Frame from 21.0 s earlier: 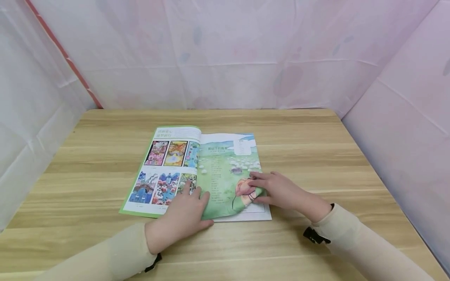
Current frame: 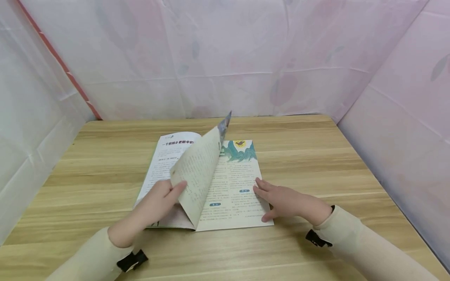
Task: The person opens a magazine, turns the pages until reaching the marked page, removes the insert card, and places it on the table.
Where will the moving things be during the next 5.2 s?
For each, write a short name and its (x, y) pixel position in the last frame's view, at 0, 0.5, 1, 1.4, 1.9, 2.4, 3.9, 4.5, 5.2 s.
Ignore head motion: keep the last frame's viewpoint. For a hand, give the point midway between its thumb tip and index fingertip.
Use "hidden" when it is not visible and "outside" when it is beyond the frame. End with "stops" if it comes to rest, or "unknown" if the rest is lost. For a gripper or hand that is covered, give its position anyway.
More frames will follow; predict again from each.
left hand: (191, 190) (155, 183) (124, 203) (123, 212) (131, 222) (134, 212) (220, 224) (217, 216) (216, 215)

